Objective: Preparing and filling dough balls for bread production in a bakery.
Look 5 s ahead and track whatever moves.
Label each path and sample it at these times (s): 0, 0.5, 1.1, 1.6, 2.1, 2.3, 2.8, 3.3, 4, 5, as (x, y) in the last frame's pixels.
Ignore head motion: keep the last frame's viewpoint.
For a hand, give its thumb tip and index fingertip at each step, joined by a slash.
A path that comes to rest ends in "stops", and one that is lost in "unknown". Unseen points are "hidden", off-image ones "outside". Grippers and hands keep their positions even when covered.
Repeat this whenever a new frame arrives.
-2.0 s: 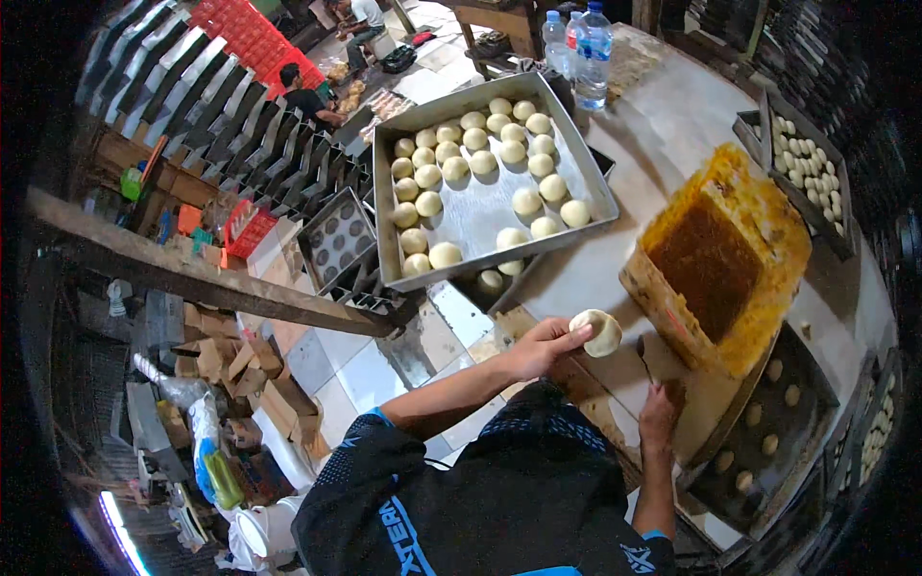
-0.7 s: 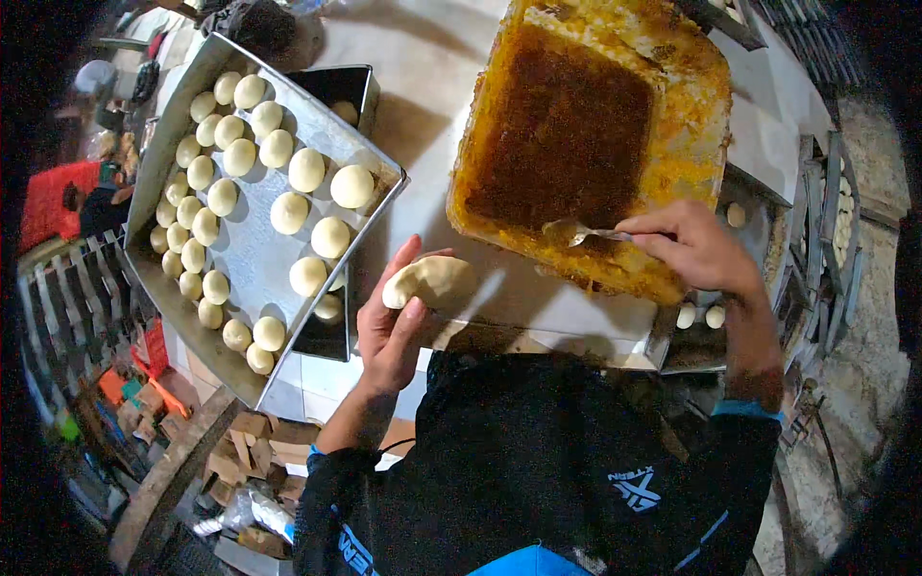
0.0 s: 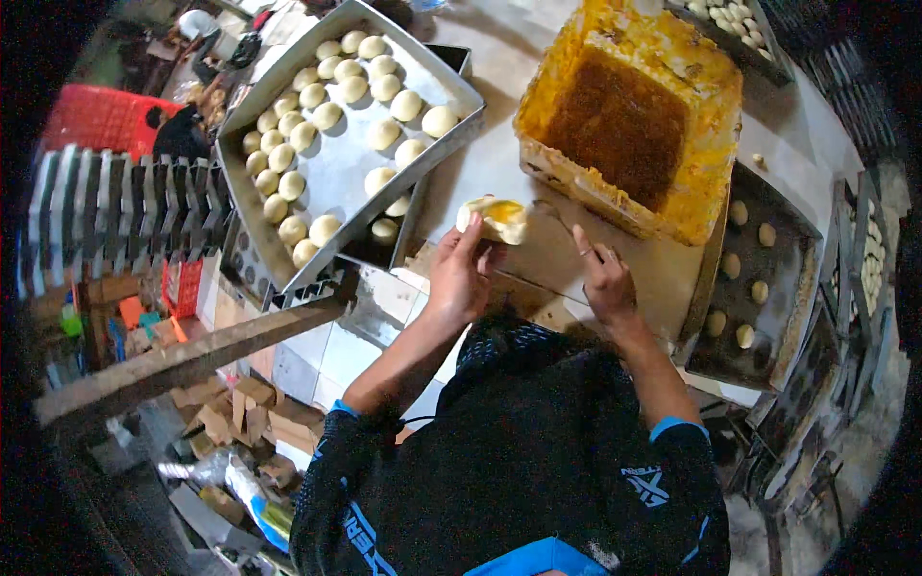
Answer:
metal spoon: (562, 223) (571, 238) (581, 254) stops
pale dough ball: (494, 220) (560, 301) (463, 446) (340, 435) (488, 467) (592, 423) (730, 369) (774, 294) (784, 305) (784, 305)
pale dough ball: (383, 134) (383, 134) (383, 134) (383, 134) (383, 134) (383, 134) (383, 134) (383, 134) (384, 134) (715, 403)
left hand: (476, 213)/(491, 207) (568, 318)/(553, 272) (480, 452)/(469, 434) (319, 439)/(335, 405) (543, 499)/(516, 433) (655, 406)/(629, 403) (728, 372)/(726, 365) (724, 355)/(732, 329) (392, 123)/(374, 120) (716, 438)/(735, 402)
right hand: (593, 260)/(580, 222) (581, 309)/(582, 278) (487, 431)/(484, 412) (355, 420)/(345, 414) (519, 487)/(520, 455) (649, 419)/(642, 404) (745, 389)/(757, 369) (766, 291)/(778, 277) (679, 285)/(682, 266) (724, 401)/(720, 361)

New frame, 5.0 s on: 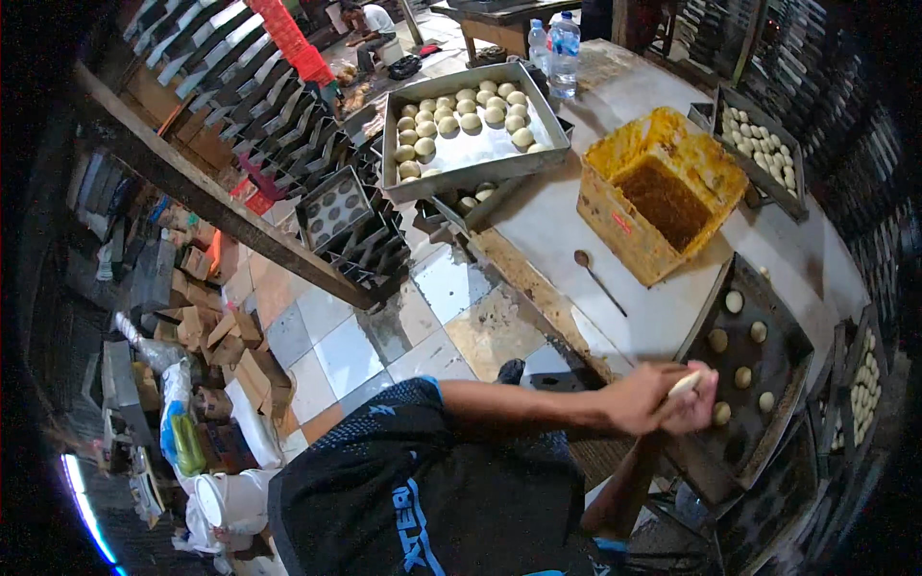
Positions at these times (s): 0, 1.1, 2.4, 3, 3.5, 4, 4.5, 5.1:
metal spoon: (599, 282) (612, 274) hidden (599, 228) (596, 274) stops
pale dough ball: (684, 384) (545, 210) (562, 185) (575, 195) (570, 228) (646, 302) (563, 296) (532, 256)
left hand: (683, 401)/(704, 373) (538, 202)/(553, 214) (556, 181)/(571, 184) (564, 185)/(583, 195) (560, 222)/(573, 221) (633, 336)/(629, 281) (572, 310)/(572, 282) (514, 273)/(535, 270)
right hand: (693, 393)/(693, 363) (625, 285)/(626, 284) (651, 236)/(651, 238) (620, 240)/(616, 225) (603, 281)/(608, 268) (643, 316)/(652, 307) (582, 298)/(585, 289) (536, 291)/(548, 271)

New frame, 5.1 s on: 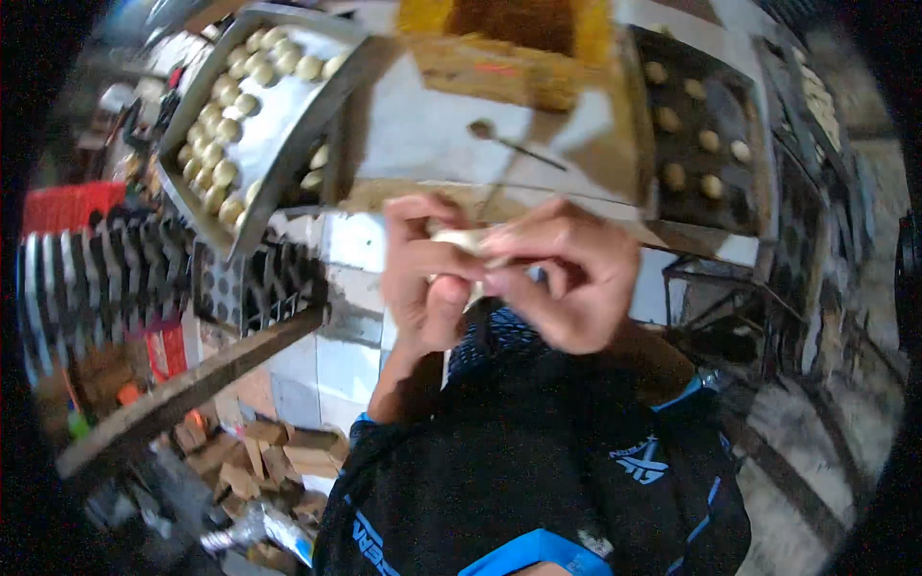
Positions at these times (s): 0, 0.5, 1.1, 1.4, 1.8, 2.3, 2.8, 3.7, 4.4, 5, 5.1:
metal spoon: (514, 145) (514, 145) (514, 145) (514, 145) (514, 145) (514, 145) (514, 145) (502, 146) (512, 47) (500, 47) (494, 46)
pale dough ball: (460, 252) (689, 183) (748, 197) stops
pale dough ball: (333, 68) (333, 68) (333, 68) (333, 68) (308, 72) (544, 148) (745, 301) (484, 175) (402, 143) (377, 101) (384, 89)
left hand: (454, 292)/(467, 245) (712, 196)/(690, 189) (713, 221)/(710, 200) (657, 197)/(654, 183) (309, 64)/(294, 80) (536, 154)/(532, 77) (755, 338)/(767, 288) (458, 148)/(488, 158) (383, 127)/(405, 145) (362, 83)/(378, 74) (361, 71)/(384, 63)
right hand: (495, 274)/(492, 241) (749, 216)/(738, 199) (738, 198)/(746, 185) (728, 207)/(743, 181) (714, 145)/(719, 136) (587, 147)/(568, 135) (776, 305)/(767, 274) (526, 146)/(525, 142) (524, 39)/(521, 42) (526, 31)/(523, 45) (523, 34)/(515, 45)

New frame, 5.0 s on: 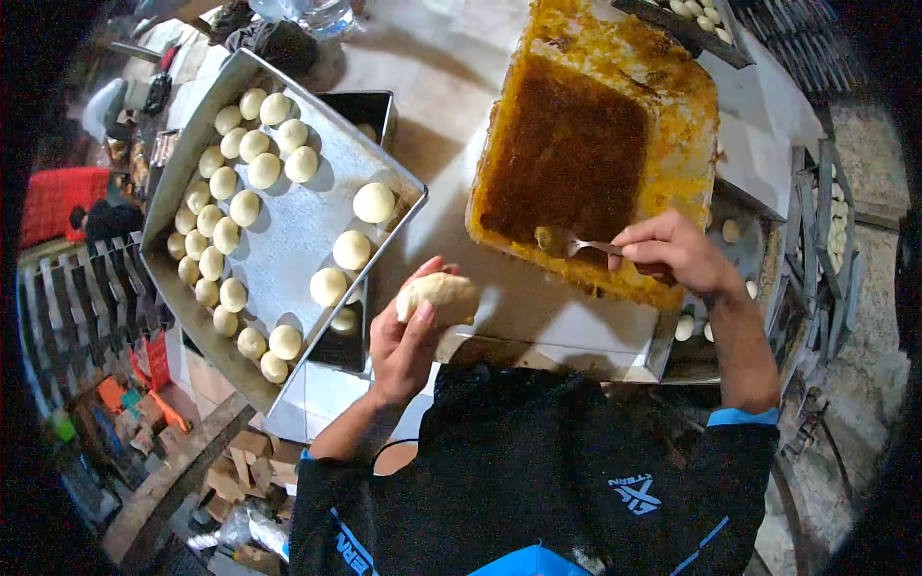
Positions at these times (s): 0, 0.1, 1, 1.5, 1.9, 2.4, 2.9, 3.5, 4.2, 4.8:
metal spoon: (583, 245) (583, 260) (568, 291) (563, 302) stops
pale dough ball: (438, 298) (451, 302) (603, 405) (625, 541) outside outside (735, 411) (758, 336) (773, 247) (780, 266)
dark baking tray with round marks: (777, 353) (777, 353) (777, 353) (777, 353) (777, 353) (777, 353) (777, 353) (777, 353) (777, 353) (761, 339)
left hand: (429, 298)/(438, 254) (433, 297)/(450, 253) (573, 381)/(581, 349) (602, 509)/(616, 469) (490, 516)/(485, 529) (479, 560)/(489, 532) (736, 386)/(718, 378) (732, 335)/(729, 328) (702, 290)/(705, 278) (700, 289)/(705, 284)
right hand: (623, 252)/(611, 257) (624, 279)/(609, 274) (617, 369)/(606, 354) (626, 509)/(637, 511) (490, 553)/(496, 536) (502, 535)/(507, 537) (740, 401)/(736, 384) (753, 335)/(753, 325) (752, 248)/(770, 229) (724, 383)/(713, 381)

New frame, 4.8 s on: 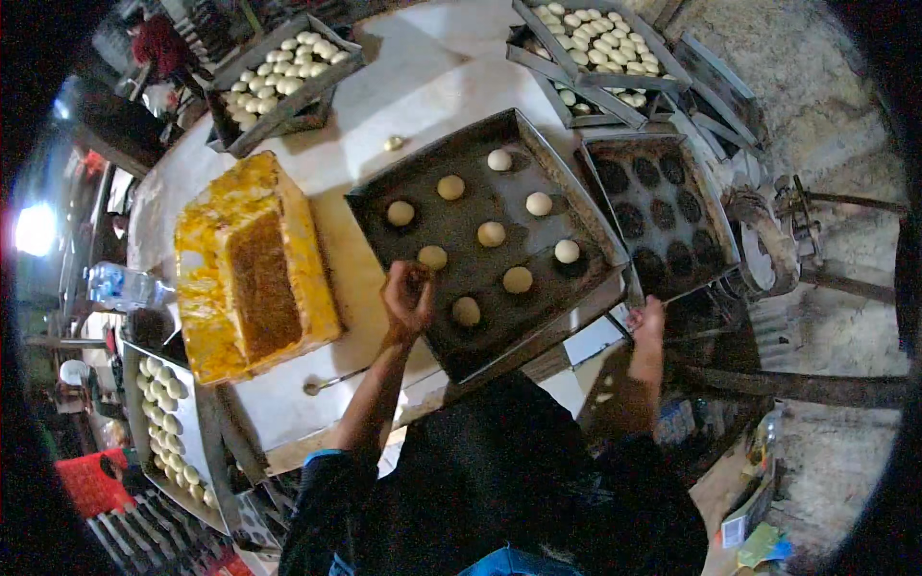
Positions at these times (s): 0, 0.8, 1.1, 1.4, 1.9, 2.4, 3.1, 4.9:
metal spoon: (336, 379) (336, 379) (336, 379) (336, 379) (336, 379) (336, 379) (336, 379) (275, 335)
pale dough ball: (171, 423) (171, 423) (171, 423) (171, 423) (171, 423) (166, 395) (439, 502) (245, 423)
dark baking tray with round marks: (658, 213) (574, 237) (489, 221) (487, 212) (498, 195) stops
left hand: (427, 275)/(421, 269) (452, 352)/(420, 313) (427, 333)/(392, 311) (479, 341)/(452, 331) (245, 403)/(238, 392) (172, 381)/(169, 383) (435, 502)/(414, 467) (237, 427)/(247, 405)
right hand: (652, 291)/(644, 298) (631, 388)/(638, 361) (579, 337)/(585, 301) (592, 309)/(593, 308) (611, 254)/(627, 246) (266, 428)/(262, 416) (451, 483)/(443, 445) (280, 324)/(289, 321)

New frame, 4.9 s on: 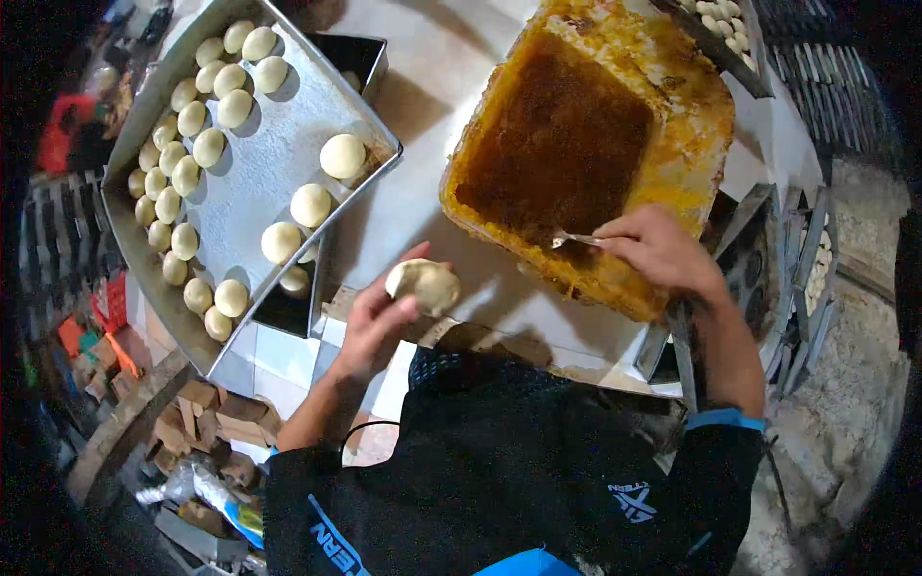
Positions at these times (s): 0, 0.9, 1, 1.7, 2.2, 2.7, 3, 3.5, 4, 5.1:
metal spoon: (582, 239) (572, 304) (530, 303) (540, 298) stops
pale dough ball: (424, 287) (461, 310) (474, 312) (546, 368) (589, 519) (426, 545) (349, 545) (410, 527) (681, 488) hidden
left hand: (410, 288)/(429, 253) (437, 305)/(463, 266) (442, 298)/(477, 268) (549, 372)/(527, 326) (564, 512)/(588, 470) (443, 516)/(426, 528) (335, 548)/(355, 515) (400, 533)/(422, 489) (680, 497)/(692, 466) (609, 376)/(606, 349)
right hand: (607, 244)/(602, 238) (607, 323)/(594, 315) (569, 328)/(558, 310) (547, 391)/(559, 359) (613, 516)/(632, 516) (447, 546)/(452, 548) (372, 533)/(374, 539) (434, 519)/(435, 528) (673, 478)/(692, 482) (686, 288)/(696, 259)

